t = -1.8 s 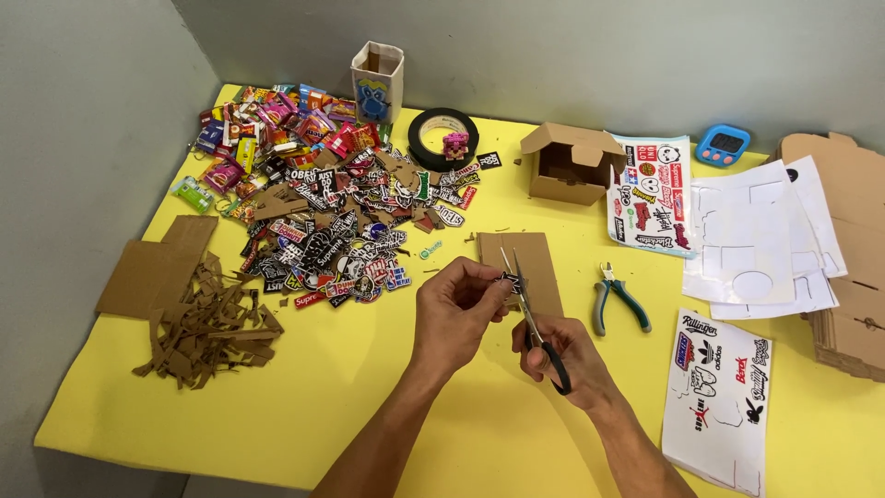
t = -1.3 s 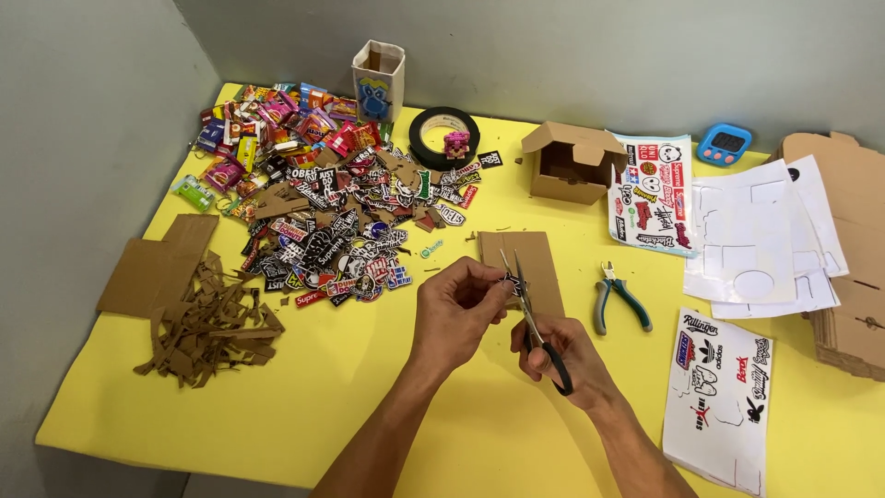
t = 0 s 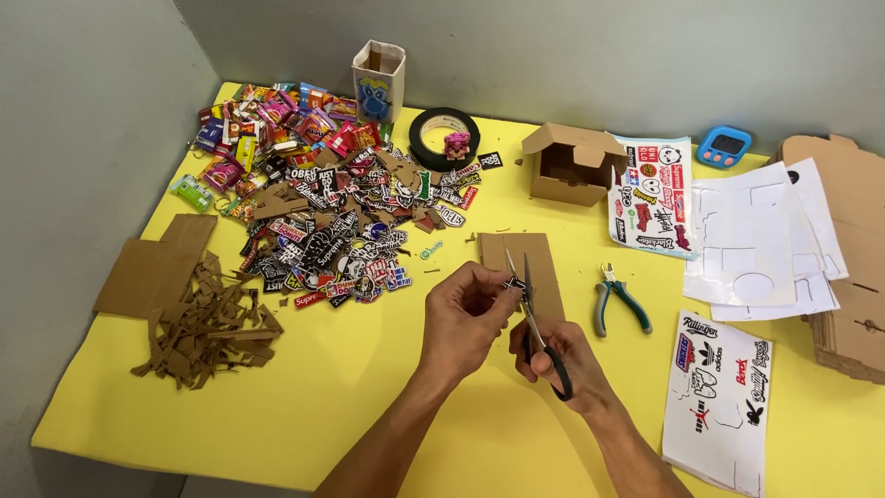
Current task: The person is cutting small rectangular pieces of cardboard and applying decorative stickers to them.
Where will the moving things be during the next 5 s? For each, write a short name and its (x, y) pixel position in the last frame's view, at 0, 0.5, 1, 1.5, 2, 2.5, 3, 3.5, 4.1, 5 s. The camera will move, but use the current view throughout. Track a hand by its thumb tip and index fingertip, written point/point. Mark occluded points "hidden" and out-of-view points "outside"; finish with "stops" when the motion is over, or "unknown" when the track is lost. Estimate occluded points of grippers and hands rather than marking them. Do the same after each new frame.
black-handled scissors: (534, 324) (532, 324) (580, 302) (580, 311) (529, 326) (531, 325) stops
left hand: (516, 292)/(510, 286) (514, 292)/(509, 283) (505, 289)/(503, 256) (525, 297)/(518, 277) (506, 279)/(497, 272) (509, 284)/(501, 279) (508, 285)/(500, 280) (511, 287)/(503, 282) (510, 283)/(512, 278) (517, 292)/(523, 282)
right hand: (540, 360)/(520, 359) (535, 359)/(516, 356) (538, 324)/(552, 309) (531, 332)/(548, 324) (518, 367)/(509, 351) (529, 363)/(513, 347) (530, 363)/(513, 348) (527, 363)/(512, 346) (527, 358)/(522, 355) (530, 358)/(541, 365)

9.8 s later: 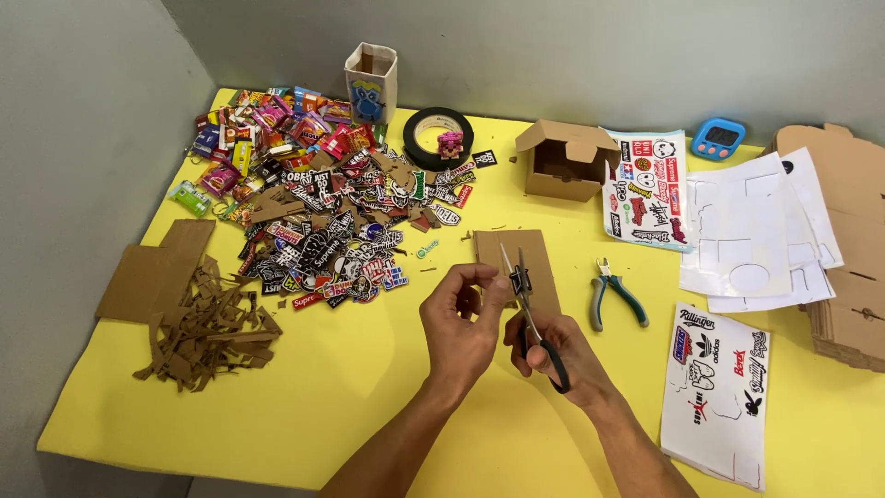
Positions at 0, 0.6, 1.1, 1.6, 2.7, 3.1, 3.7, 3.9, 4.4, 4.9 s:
black-handled scissors: (530, 318) (544, 314) (589, 294) (589, 295) (535, 314) (534, 314) stops
small cardboard piece with black-and-white sticker: (519, 281) (495, 269) (534, 298) (515, 288) (519, 287) (519, 288) (518, 284) (517, 282) (508, 280) (505, 280)
left hand: (500, 282)/(497, 274) (486, 272)/(489, 278) (526, 304)/(522, 305) (512, 298)/(511, 299) (511, 290)/(507, 301) (513, 289)/(508, 302) (513, 288)/(508, 301) (512, 286)/(508, 298) (514, 287)/(509, 283) (510, 291)/(506, 287)
right hand: (525, 349)/(536, 358) (518, 339)/(508, 323) (540, 306)/(563, 298) (554, 305)/(556, 295) (526, 346)/(513, 336) (524, 344)/(511, 334) (521, 342)/(516, 340) (520, 341)/(514, 340) (522, 347)/(510, 335) (520, 349)/(514, 344)

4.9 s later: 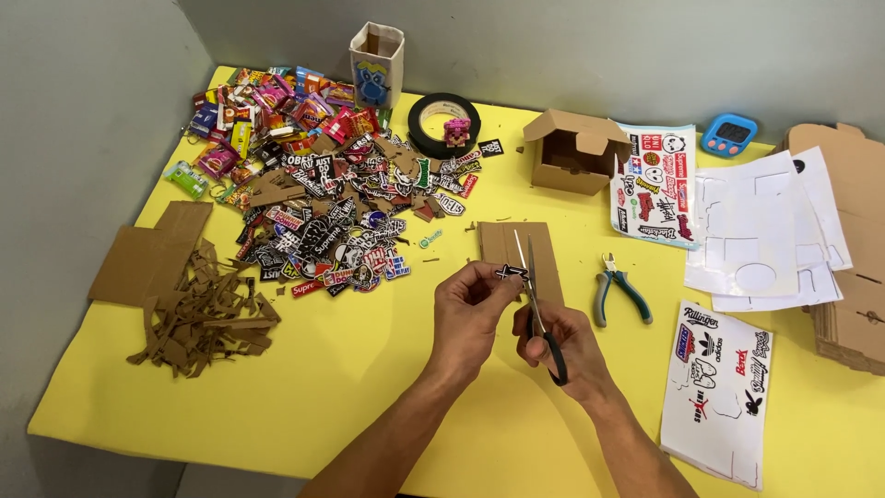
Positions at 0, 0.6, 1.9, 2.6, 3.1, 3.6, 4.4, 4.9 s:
left hand: (518, 284)/(513, 279) (516, 284)/(501, 272) (515, 284)/(505, 270) (513, 283)/(512, 263) (513, 282)/(502, 258) (515, 281)/(513, 271) stops
right hand: (527, 342)/(519, 337) (533, 345)/(537, 347) (531, 343)/(539, 351) (529, 346)/(539, 355) (526, 346)/(534, 353) (534, 352)/(543, 356) (523, 355)/(533, 354) (528, 351)/(545, 352)

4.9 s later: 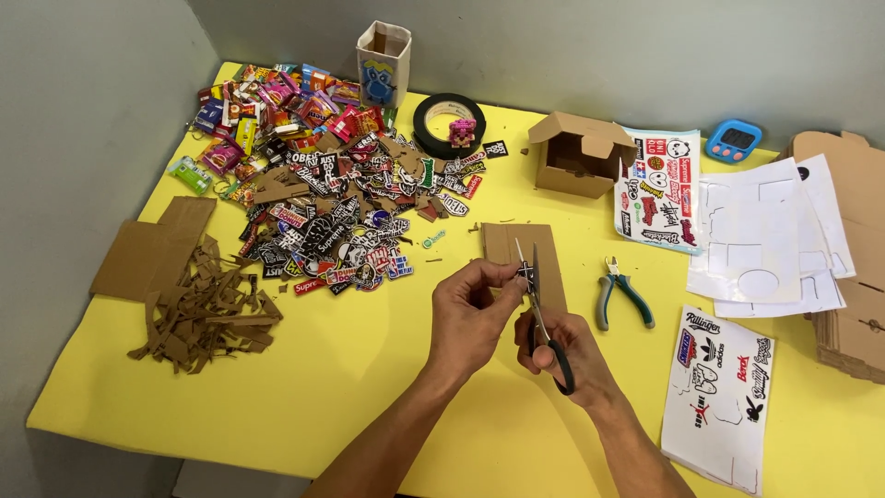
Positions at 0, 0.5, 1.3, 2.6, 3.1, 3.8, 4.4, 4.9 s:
black-handled scissors: (538, 317) (537, 316) (610, 286) (611, 296) (600, 300) (551, 319) stops
small cardboard piece with black-and-white sticker: (526, 277) (526, 275) (540, 297) (555, 296) (556, 301) (533, 289) (537, 295) (540, 302)
left hand: (520, 286)/(519, 273) (517, 285)/(518, 273) (531, 296)/(516, 254) (536, 301)/(538, 305) (545, 302)/(545, 297) (520, 282)/(521, 276) (529, 286)/(528, 286) (533, 292)/(522, 293)
right hand: (531, 353)/(547, 354) (523, 350)/(542, 353) (566, 298)/(579, 287) (556, 301)/(584, 298) (548, 310)/(573, 306) (551, 366)/(518, 335) (570, 371)/(520, 340) (570, 378)/(521, 345)

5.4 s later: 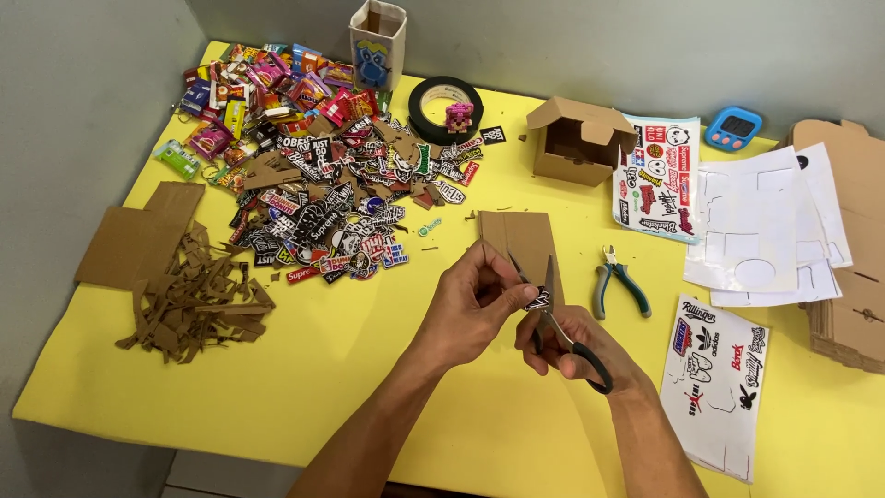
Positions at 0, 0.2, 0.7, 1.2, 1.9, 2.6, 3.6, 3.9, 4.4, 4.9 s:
black-handled scissors: (550, 318) (549, 308) (576, 289) (600, 274) (546, 299) (540, 302) (540, 299) (539, 299) (536, 300) (592, 274)
small cardboard piece with black-and-white sticker: (538, 297) (536, 286) (524, 276) (535, 299) (517, 268) (528, 280) (530, 278) (526, 276) (524, 277) (522, 292)
left hand: (532, 288)/(514, 281) (525, 278)/(508, 268) (512, 275)/(521, 261) (528, 294)/(523, 249) (508, 261)/(503, 268) (522, 269)/(512, 281) (521, 272)/(509, 280) (520, 270)/(507, 278) (518, 268)/(507, 272) (527, 273)/(524, 268)
right hand: (567, 371)/(517, 339) (556, 351)/(513, 327) (557, 314)/(534, 290) (547, 299)/(565, 279) (528, 332)/(517, 314) (527, 345)/(517, 326) (533, 341)/(546, 339) (532, 342)/(544, 340) (528, 341)/(528, 337) (550, 296)/(560, 291)

